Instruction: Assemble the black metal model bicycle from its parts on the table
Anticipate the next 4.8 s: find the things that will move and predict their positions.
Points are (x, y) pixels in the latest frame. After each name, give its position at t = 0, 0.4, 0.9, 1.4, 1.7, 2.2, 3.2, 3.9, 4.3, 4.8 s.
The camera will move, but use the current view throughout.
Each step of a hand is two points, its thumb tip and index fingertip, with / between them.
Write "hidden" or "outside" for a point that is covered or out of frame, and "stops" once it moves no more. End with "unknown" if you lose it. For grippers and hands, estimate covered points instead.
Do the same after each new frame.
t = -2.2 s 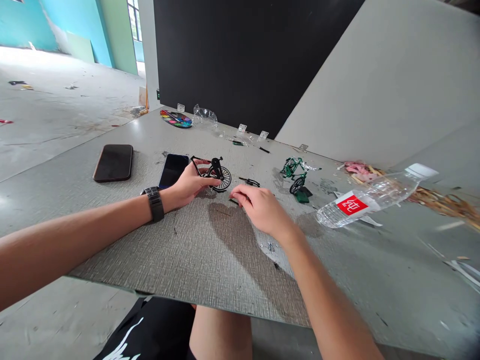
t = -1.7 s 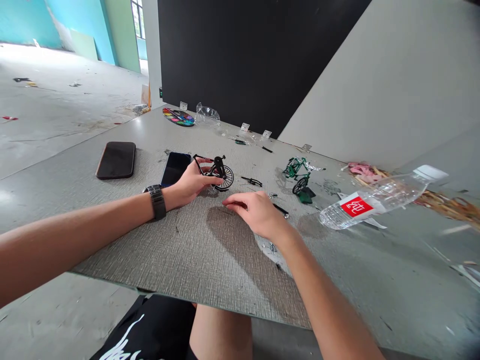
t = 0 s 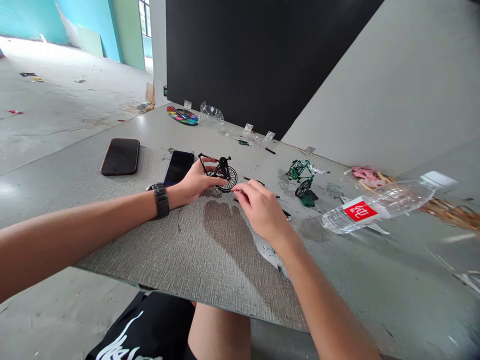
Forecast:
right hand: (238, 191)/(231, 192) (238, 185)/(231, 184) (237, 185)/(231, 185) (239, 187)/(231, 183) (241, 189)/(232, 183) (241, 188)/(233, 184) (249, 182)/(242, 181) (248, 198)/(244, 204) (248, 228)/(247, 227) (239, 216)/(238, 222)

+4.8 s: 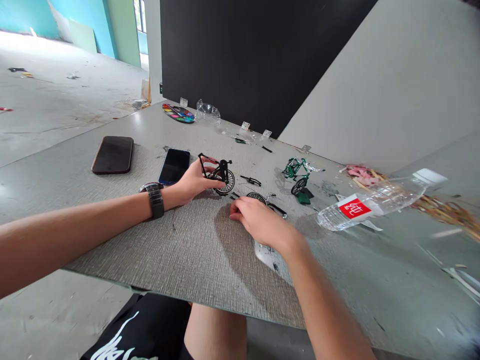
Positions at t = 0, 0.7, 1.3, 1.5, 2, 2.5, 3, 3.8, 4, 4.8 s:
right hand: (235, 214)/(234, 220) (235, 213)/(235, 217) (233, 213)/(234, 216) (232, 212)/(233, 216) (231, 214)/(233, 216) (230, 213)/(231, 216) (229, 213)/(230, 214) (233, 208)/(234, 210) (233, 208)/(235, 209) (230, 201)/(228, 204)

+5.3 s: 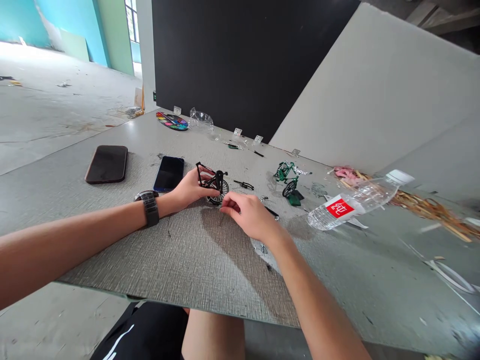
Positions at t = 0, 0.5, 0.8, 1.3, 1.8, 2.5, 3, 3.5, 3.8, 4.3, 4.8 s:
left hand: (221, 193)/(215, 175) (220, 193)/(215, 176) (221, 194)/(215, 176) (221, 193)/(215, 176) (221, 193)/(214, 176) (220, 191)/(215, 176) (219, 181)/(215, 178) (217, 173)/(214, 178) (224, 185)/(217, 181) (224, 187)/(219, 182) (220, 179)/(215, 180)
right hand: (222, 209)/(224, 210) (223, 212)/(224, 213) (222, 213)/(222, 214) (220, 214)/(220, 216) (218, 214)/(218, 216) (221, 213)/(220, 215) (220, 213)/(220, 215) (218, 215)/(219, 217) (216, 220)/(217, 220) (218, 217)/(219, 218) (237, 206)/(240, 195)

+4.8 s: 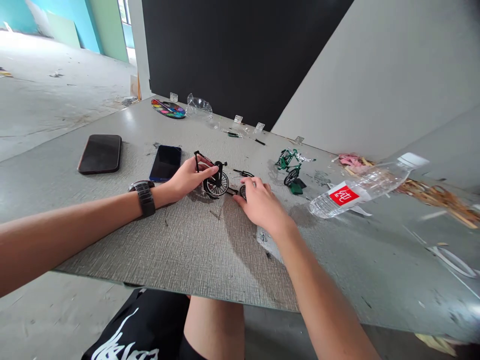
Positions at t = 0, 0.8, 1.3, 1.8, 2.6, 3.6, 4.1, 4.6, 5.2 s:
loose black spoked model wheel: (244, 192) (236, 193) (233, 194) (230, 195) (231, 194) hidden hidden (230, 196) (230, 196)
left hand: (218, 167)/(213, 169) (218, 167)/(214, 169) (217, 165)/(214, 168) (218, 166)/(215, 167) (218, 167)/(214, 167) (214, 157)/(220, 162) (212, 156)/(221, 159) (209, 149)/(220, 159) (214, 165)/(218, 164)
right hand: (237, 195)/(240, 184) (226, 197)/(228, 188) (219, 199)/(226, 186) (217, 201)/(222, 186) (223, 198)/(225, 181) (217, 188)/(223, 168) (220, 185)/(220, 168) (228, 182)/(225, 170) (229, 180)/(231, 173)

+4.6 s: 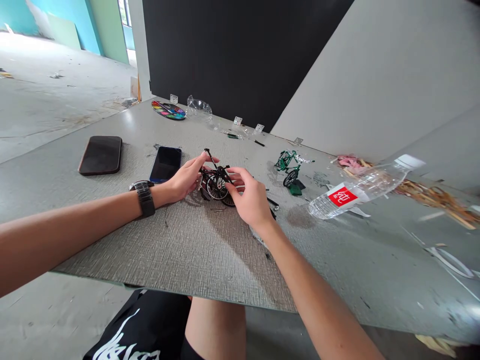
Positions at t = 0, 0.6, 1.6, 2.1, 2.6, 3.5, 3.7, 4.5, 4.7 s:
black model bicycle frame with rear wheel: (216, 180) (217, 177) (220, 176) (220, 178) (220, 178) (219, 179) (221, 180) (219, 199) (219, 199)
left hand: (209, 151)/(220, 161) (214, 166)/(218, 165) (212, 160)/(221, 164) (215, 167)/(221, 164) (214, 165)/(220, 167) (218, 181)/(226, 172) (217, 182)/(225, 175) (212, 196)/(228, 191) (213, 197)/(226, 192)
right hand: (228, 183)/(225, 171) (229, 181)/(231, 174) (231, 180)/(236, 171) (227, 182)/(231, 175) (226, 180)/(227, 174) (234, 183)/(229, 174) (233, 183)/(228, 173) (261, 180)/(258, 176) (273, 184)/(270, 183)

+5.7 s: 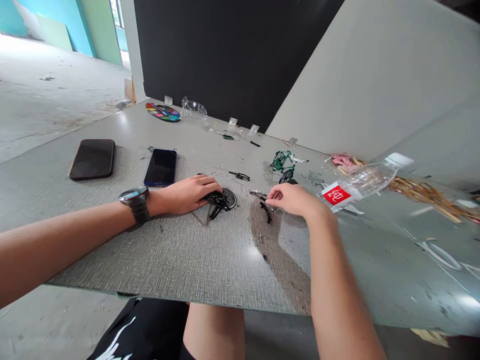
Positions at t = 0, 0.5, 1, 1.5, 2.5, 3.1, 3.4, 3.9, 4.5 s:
black model bicycle frame with rear wheel: (216, 201) (216, 201) (216, 202) (217, 201) (216, 201) (213, 179) (209, 175) (212, 185) (212, 188)
loose black spoked model wheel: (228, 198) (228, 198) (228, 198) (228, 198) (228, 198) (237, 190) (245, 183) stops
small black-handled screwdriver: (267, 201) (255, 180) hidden hidden hidden hidden hidden hidden hidden
left hand: (210, 199)/(222, 194) (210, 199)/(221, 195) (209, 200)/(221, 194) (210, 199)/(221, 194) (209, 199)/(221, 195) (207, 180)/(214, 173) (205, 177)/(212, 170) (202, 187)/(213, 180) (204, 189)/(213, 182)
right hand: (267, 200)/(269, 202) (262, 182)/(257, 184) (263, 185)/(278, 189) (269, 208)/(278, 201) (241, 181)/(237, 181) (227, 197)/(234, 191) (241, 185)/(247, 187) (234, 186)/(251, 190) (241, 191)/(253, 194)

